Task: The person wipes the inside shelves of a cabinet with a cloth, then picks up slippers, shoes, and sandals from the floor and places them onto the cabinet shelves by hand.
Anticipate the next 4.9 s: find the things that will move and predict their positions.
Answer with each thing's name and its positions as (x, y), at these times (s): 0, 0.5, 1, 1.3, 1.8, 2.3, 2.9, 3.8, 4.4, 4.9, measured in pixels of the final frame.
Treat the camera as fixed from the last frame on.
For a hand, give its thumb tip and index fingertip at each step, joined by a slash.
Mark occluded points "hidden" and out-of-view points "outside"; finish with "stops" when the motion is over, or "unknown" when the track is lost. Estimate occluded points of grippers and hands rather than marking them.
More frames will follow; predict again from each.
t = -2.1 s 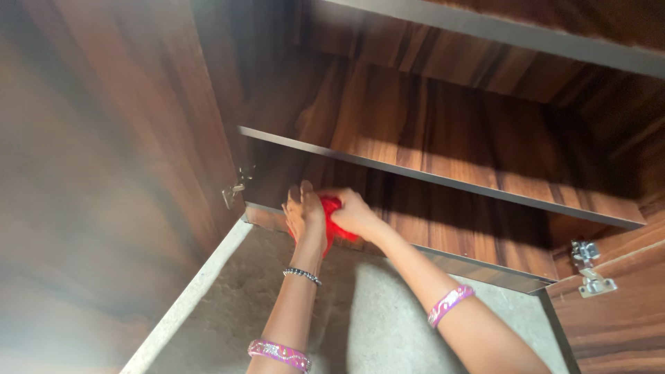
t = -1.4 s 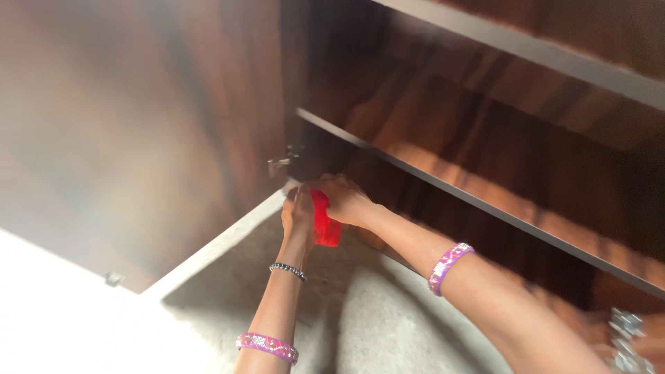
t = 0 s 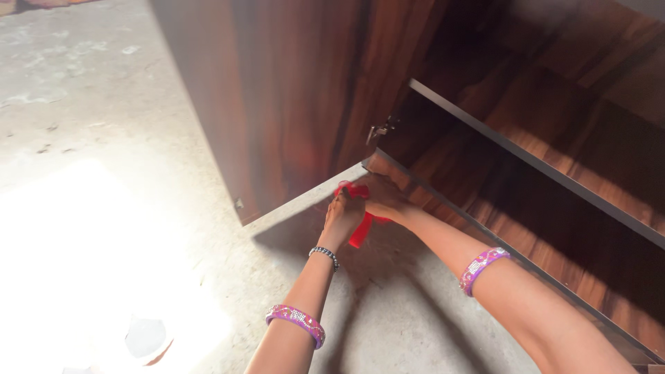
red mesh cloth: (359, 213) (272, 260) (132, 256) (110, 274) (105, 293) (74, 276) (4, 373) (153, 186) (161, 188) (161, 188)
white slipper with orange trim: (149, 322) (149, 322) (149, 322) (149, 322) (149, 322) (149, 322) (149, 322) (149, 322) (117, 303) (104, 307)
left hand: (356, 197)/(349, 193) (264, 236)/(262, 232) (127, 264)/(111, 259) (98, 296)/(85, 291) (131, 336)/(133, 326) (132, 361)/(137, 346) outside/(109, 369) (129, 358)/(79, 368) (123, 352)/(112, 347) (100, 352)/(95, 345)
right hand: (353, 200)/(354, 197) (256, 255)/(264, 246) (113, 275)/(110, 260) (114, 275)/(87, 257) (122, 314)/(83, 316) (90, 288)/(69, 290) (49, 361)/(34, 371) (140, 223)/(133, 187) (125, 329)/(142, 314) (118, 319)/(118, 313)

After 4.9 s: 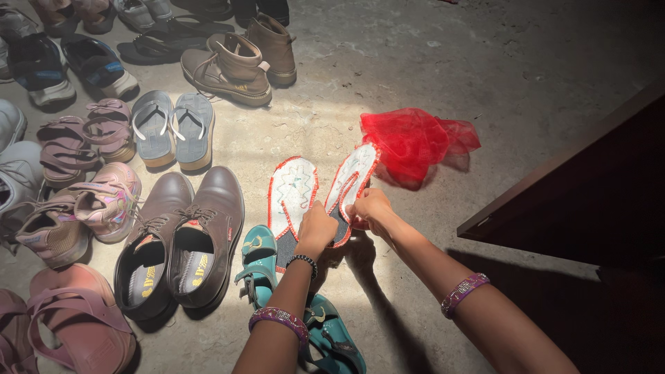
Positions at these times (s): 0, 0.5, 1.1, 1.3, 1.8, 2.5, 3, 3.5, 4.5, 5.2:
white slipper with orange trim: (348, 193) (362, 117) outside hidden hidden hidden hidden hidden outside hidden
left hand: (327, 221)/(321, 213) (349, 164)/(336, 150) (496, 14)/(478, 22) outside outside unknown
right hand: (348, 208)/(350, 204) (393, 172)/(393, 154) (602, 8)/outside outside outside unknown

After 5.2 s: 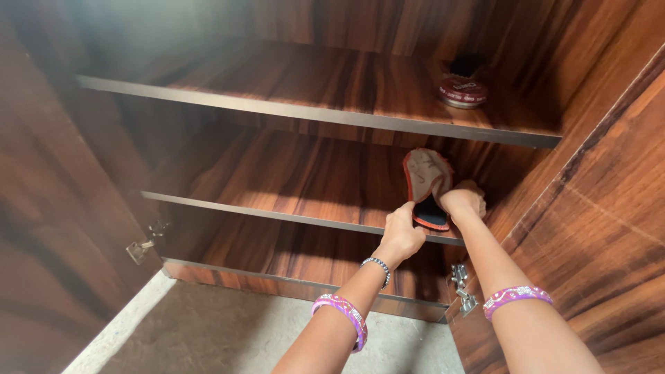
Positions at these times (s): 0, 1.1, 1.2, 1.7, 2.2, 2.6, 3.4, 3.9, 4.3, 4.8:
left hand: (415, 229)/(416, 209) (160, 236)/(153, 221) (117, 254)/(116, 246) outside outside outside outside outside outside outside
right hand: (436, 185)/(459, 194) (160, 223)/(158, 225) (125, 243)/(124, 245) outside outside outside outside outside outside outside

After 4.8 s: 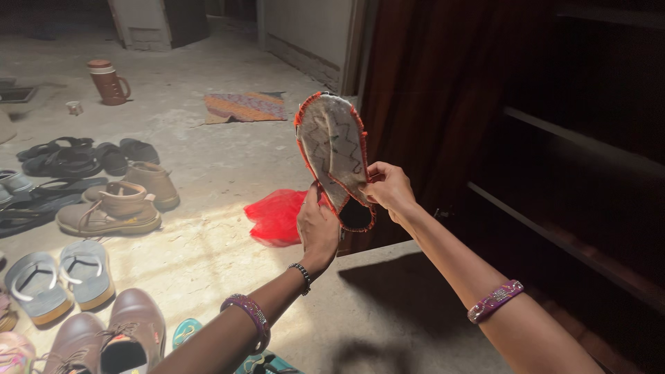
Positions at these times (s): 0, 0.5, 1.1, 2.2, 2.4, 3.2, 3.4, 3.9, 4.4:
white slipper with orange trim: (335, 158) (466, 156) (591, 197) outside outside outside outside outside outside
left hand: (322, 208)/(315, 183) (435, 198)/(427, 173) (559, 216)/(558, 199) outside outside outside (655, 247)/(645, 230) (497, 190)/(489, 175) (331, 225)/(322, 230)
right hand: (360, 188)/(361, 180) (468, 189)/(471, 182) (579, 225)/(584, 221) outside outside outside outside (501, 192)/(500, 191) (328, 222)/(328, 218)

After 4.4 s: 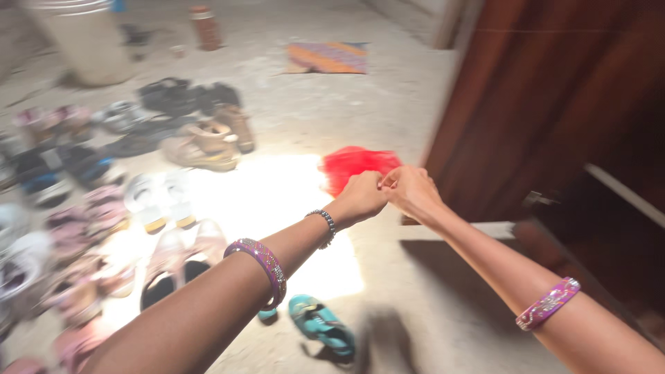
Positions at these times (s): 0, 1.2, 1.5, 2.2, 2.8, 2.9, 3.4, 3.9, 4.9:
brown leather lace-up shoe: (205, 252) (190, 267) (187, 264) (210, 172) (307, 80) (343, 66) (621, 29) outside outside
left hand: (387, 192)/(376, 197) (203, 255)/(202, 253) (205, 251)/(198, 252) (229, 197)/(233, 185) (321, 154)/(312, 121) (341, 150)/(334, 114) (468, 150)/(472, 106) (654, 214)/outside outside
right hand: (384, 190)/(385, 186) (219, 277)/(232, 276) (228, 264)/(229, 267) (277, 186)/(271, 184) (378, 135)/(367, 107) (404, 133)/(394, 100) (557, 140)/(560, 102) outside outside

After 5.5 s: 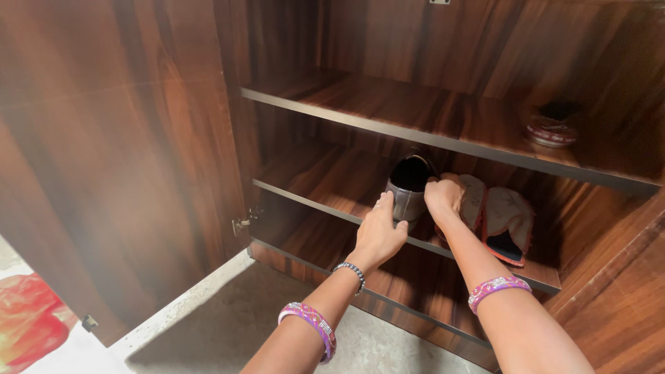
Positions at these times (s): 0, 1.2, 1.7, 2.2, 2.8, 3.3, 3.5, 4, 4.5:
brown leather lace-up shoe: (408, 187) (412, 203) (405, 211) hidden hidden hidden hidden hidden hidden
left hand: (403, 222)/(386, 191) (391, 223)/(388, 207) (277, 194)/(272, 181) (76, 250)/(43, 235) outside outside outside outside outside
right hand: (434, 182)/(438, 184) (426, 178)/(434, 181) (275, 161)/(277, 163) (32, 185)/(50, 185) outside outside outside outside outside

